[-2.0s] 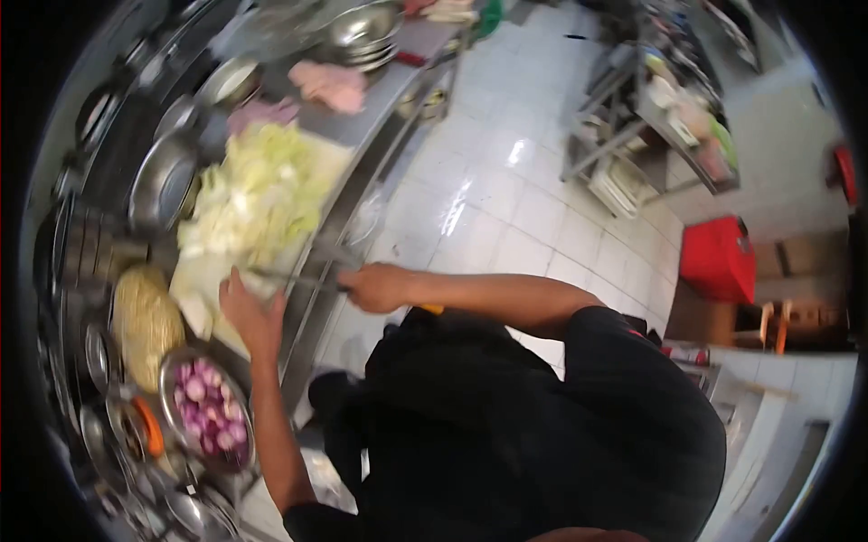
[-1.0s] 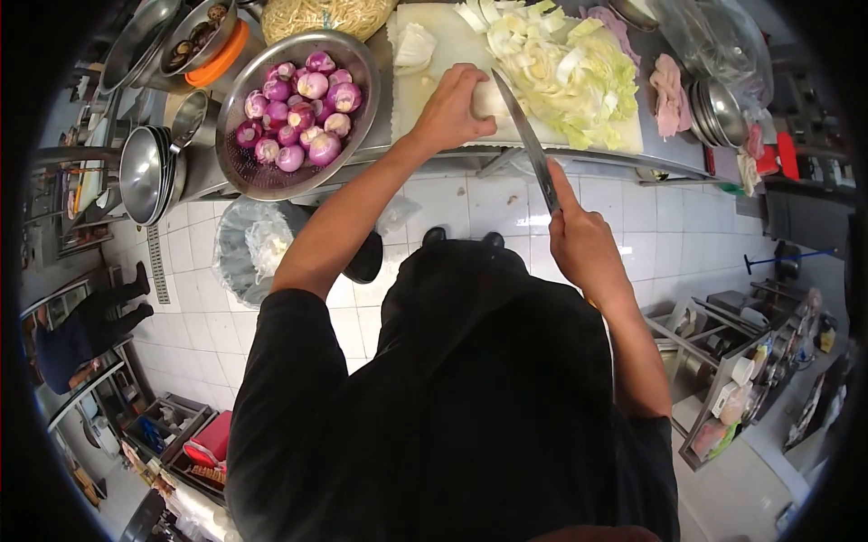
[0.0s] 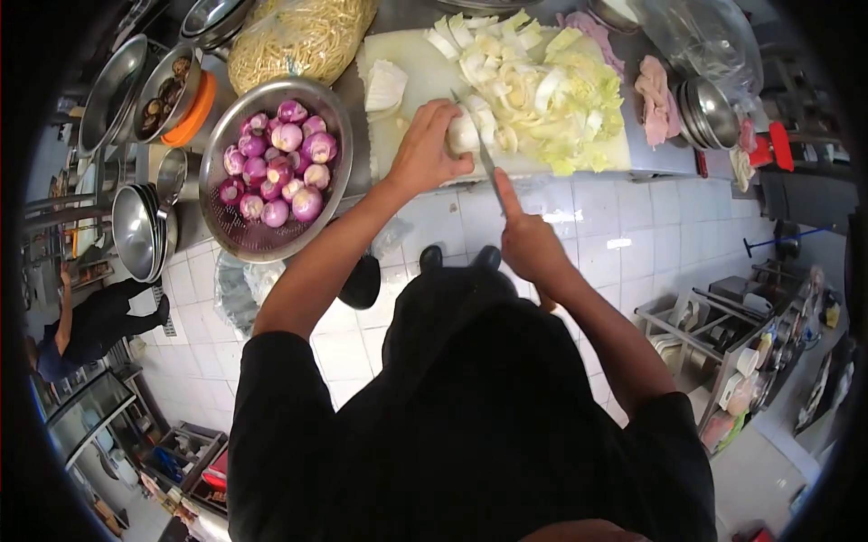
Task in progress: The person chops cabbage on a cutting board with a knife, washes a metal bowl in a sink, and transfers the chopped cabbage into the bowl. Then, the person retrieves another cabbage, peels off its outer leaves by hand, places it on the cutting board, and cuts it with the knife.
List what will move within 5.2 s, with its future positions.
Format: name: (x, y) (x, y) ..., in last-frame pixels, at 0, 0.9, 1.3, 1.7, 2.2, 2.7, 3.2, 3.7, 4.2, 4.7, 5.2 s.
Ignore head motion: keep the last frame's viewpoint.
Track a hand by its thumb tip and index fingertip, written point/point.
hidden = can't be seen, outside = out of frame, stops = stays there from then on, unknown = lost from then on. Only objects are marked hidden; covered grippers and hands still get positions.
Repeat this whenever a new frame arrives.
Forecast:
knife with orange handle: (499, 190) (505, 186) (488, 178) (487, 172) (476, 166) (472, 157) (520, 140) (547, 195) (539, 219) (610, 248) (645, 250)
white cabbage chunk: (462, 133) (443, 143) (442, 144) (449, 139) (450, 138) (453, 134) (445, 141) (389, 232) (260, 320) hidden hidden
left hand: (465, 151)/(458, 113) (455, 153)/(447, 120) (456, 155)/(449, 123) (454, 153)/(449, 120) (453, 155)/(446, 120) (457, 155)/(449, 116) (442, 159)/(445, 136) (394, 253)/(383, 238) (273, 320)/(240, 325) (490, 123)/(443, 104) (477, 80)/(473, 81)
right hand: (510, 230)/(504, 170) (514, 208)/(518, 192) (494, 197)/(502, 186) (497, 197)/(501, 182) (490, 191)/(490, 174) (483, 183)/(484, 167) (520, 153)/(520, 145) (545, 213)/(544, 208) (537, 230)/(536, 228) (603, 264)/(600, 267) (637, 266)/(633, 265)

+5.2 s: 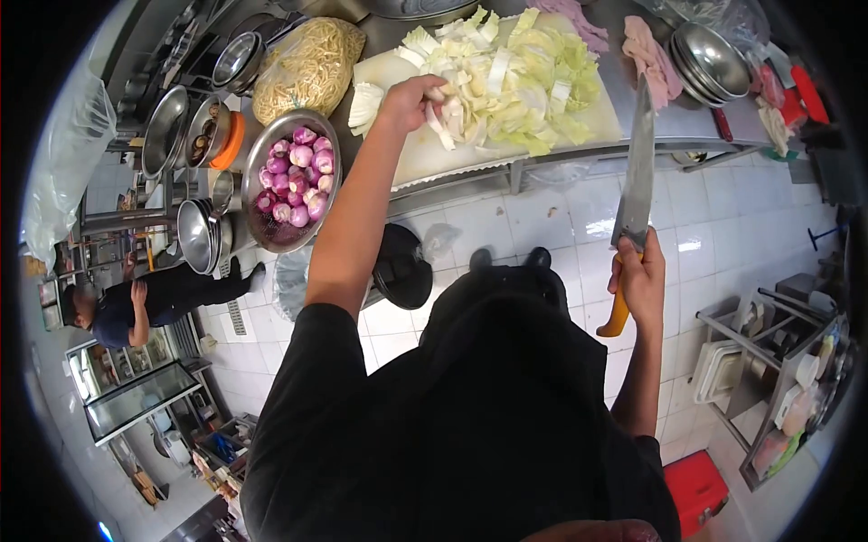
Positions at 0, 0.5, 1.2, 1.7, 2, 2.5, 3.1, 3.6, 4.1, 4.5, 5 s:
knife with orange handle: (633, 220) (605, 214) (489, 175) (491, 173) (480, 191) (456, 199) (440, 188) (448, 170) (466, 167) (481, 189) (462, 197)
white cabbage chunk: (365, 106) (365, 106) (372, 113) (411, 122) (381, 142) (395, 147) (399, 139) (400, 136) (393, 127) (382, 133) (395, 140)
left hand: (441, 81)/(442, 83) (447, 74)/(428, 52) (380, 103)/(359, 101) (418, 139)/(411, 120) (380, 165)/(369, 139) (403, 153)/(385, 131) (406, 148)/(392, 124) (406, 147)/(392, 126) (406, 138)/(380, 117) (368, 139)/(378, 133) (376, 126)/(381, 125)
right hand: (623, 239)/(622, 240) (605, 242)/(605, 239) (510, 200)/(506, 191) (499, 195)/(501, 184) (493, 208)/(490, 180) (471, 217)/(453, 164) (463, 218)/(436, 162) (472, 193)/(442, 147) (482, 189)/(464, 137) (495, 207)/(482, 156) (477, 212)/(460, 166)

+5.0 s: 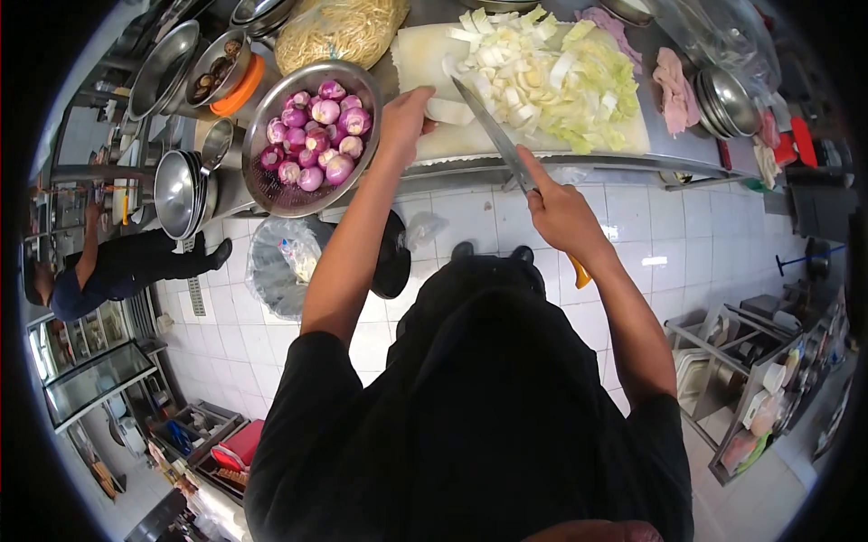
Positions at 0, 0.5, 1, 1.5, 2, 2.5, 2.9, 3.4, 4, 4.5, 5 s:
knife with orange handle: (523, 179) (519, 168) (522, 168) (516, 167) (485, 145) (486, 138) (489, 139) (486, 138) (543, 115) (564, 139) (669, 202)
white cabbage chunk: (448, 111) (443, 119) (449, 128) (453, 127) (452, 133) (449, 134) (449, 132) (446, 134) (342, 240) (247, 270) hidden
left hand: (433, 92)/(431, 94) (444, 128)/(445, 105) (451, 145)/(450, 111) (462, 139)/(454, 127) (456, 137)/(451, 122) (452, 136)/(449, 125) (452, 137)/(449, 124) (448, 136)/(445, 124) (345, 252)/(341, 247) (249, 272)/(244, 273) (369, 256)/(371, 257)
right hand: (536, 196)/(526, 149) (531, 183)/(522, 136) (531, 186)/(527, 143) (520, 185)/(521, 152) (486, 166)/(492, 153) (492, 165)/(494, 150) (492, 161)/(495, 149) (489, 158)/(491, 143) (529, 129)/(529, 120) (549, 152)/(552, 153) (657, 199)/(669, 193)

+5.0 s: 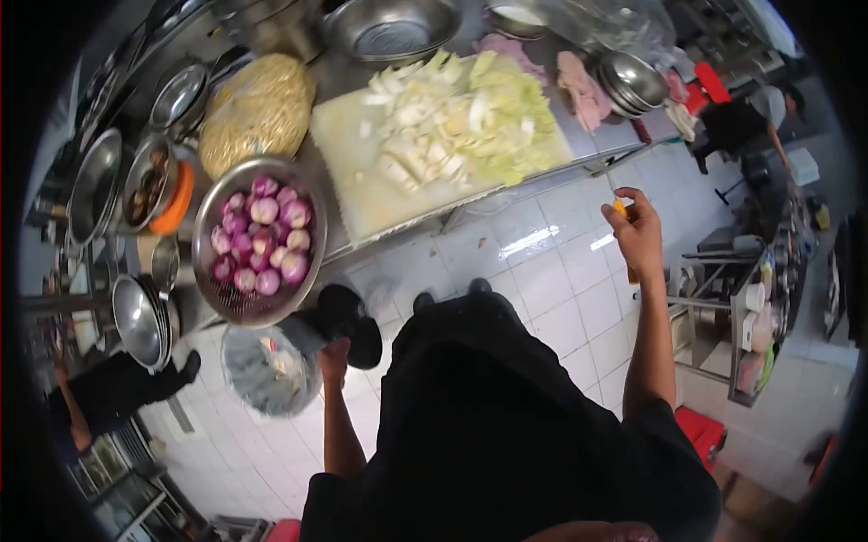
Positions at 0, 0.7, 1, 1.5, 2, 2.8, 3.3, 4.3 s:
knife with orange handle: (617, 203) (579, 117) (573, 114) (567, 111) stops
pile of chopped cabbage: (458, 122) (458, 122) (458, 122) (458, 122) (458, 122) (449, 134) (447, 139) (453, 131)
left hand: (345, 341)/(347, 341) (606, 176)/(598, 169) (609, 190)/(600, 180) (522, 233)/(511, 225) (377, 83)/(366, 92) (390, 61)/(370, 67) (401, 80)/(397, 82) (396, 56)/(390, 65)
right hand: (608, 207)/(616, 197) (579, 132)/(586, 120) (578, 112)/(576, 100) (548, 90)/(544, 87) (507, 55)/(501, 50) (440, 71)/(444, 64) (410, 68)/(429, 69) (435, 61)/(444, 68)

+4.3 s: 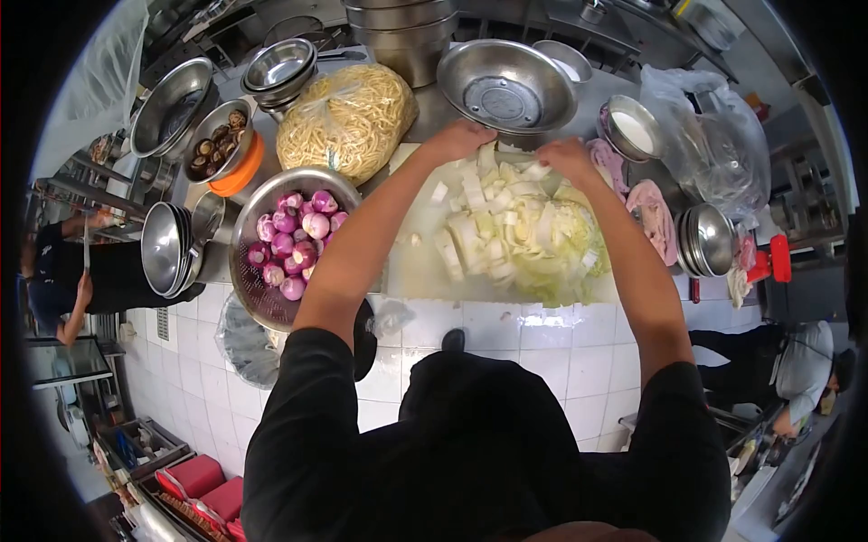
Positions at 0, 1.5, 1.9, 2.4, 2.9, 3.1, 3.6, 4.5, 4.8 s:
left hand: (496, 135)/(488, 137) (401, 247)/(401, 233) (354, 335)/(355, 331) (421, 377)/(409, 379) (646, 346)/(639, 341) (717, 335)/(713, 328) (789, 379)/(788, 376) (801, 373)/(800, 372) (804, 377)/(803, 376)
right hand: (532, 152)/(537, 161) (552, 193)/(554, 186) (664, 308)/(658, 296) (687, 445)/(687, 441) (746, 419)/(747, 415) (738, 442)/(738, 440) (745, 427)/(744, 427) (787, 404)/(786, 404) (799, 413)/(799, 414)

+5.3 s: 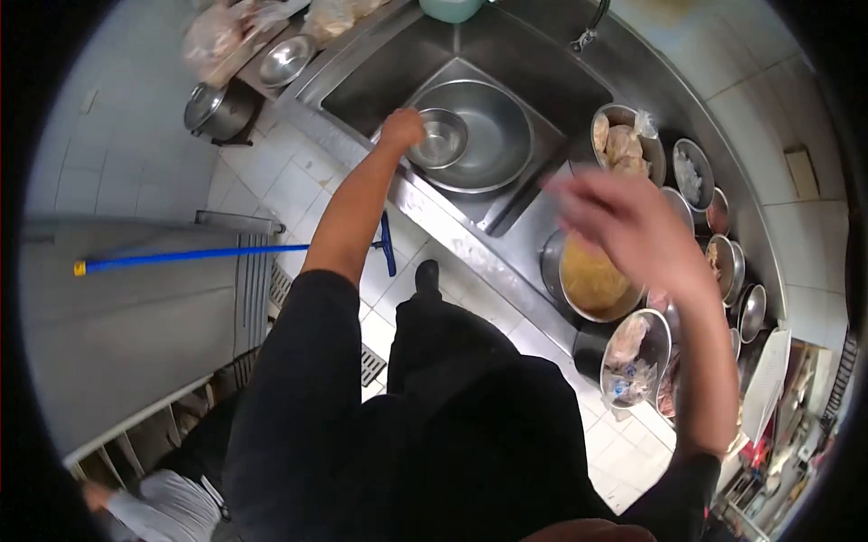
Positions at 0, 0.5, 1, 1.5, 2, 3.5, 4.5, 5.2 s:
large steel mixing bowl: (472, 135) (471, 142) (480, 137) (484, 111) (493, 45) (465, 91) (465, 65) (451, 73)
small steel scoop bowl: (437, 138) (442, 135) (395, 92) (406, 105) (448, 76) stops
left hand: (425, 134)/(414, 122) (426, 119)/(424, 117) (397, 78)/(396, 70) (417, 93)/(418, 93) (434, 60)/(460, 61) (421, 40)/(427, 44) (488, 24)/(481, 32) (403, 22)/(406, 33)
right hand: (576, 208)/(560, 200) (489, 180)/(492, 189) (526, 142)/(537, 143) (511, 94)/(512, 82) (497, 75)/(501, 62) (509, 21)/(503, 23) (531, 42)/(540, 39) (540, 100)/(544, 99)

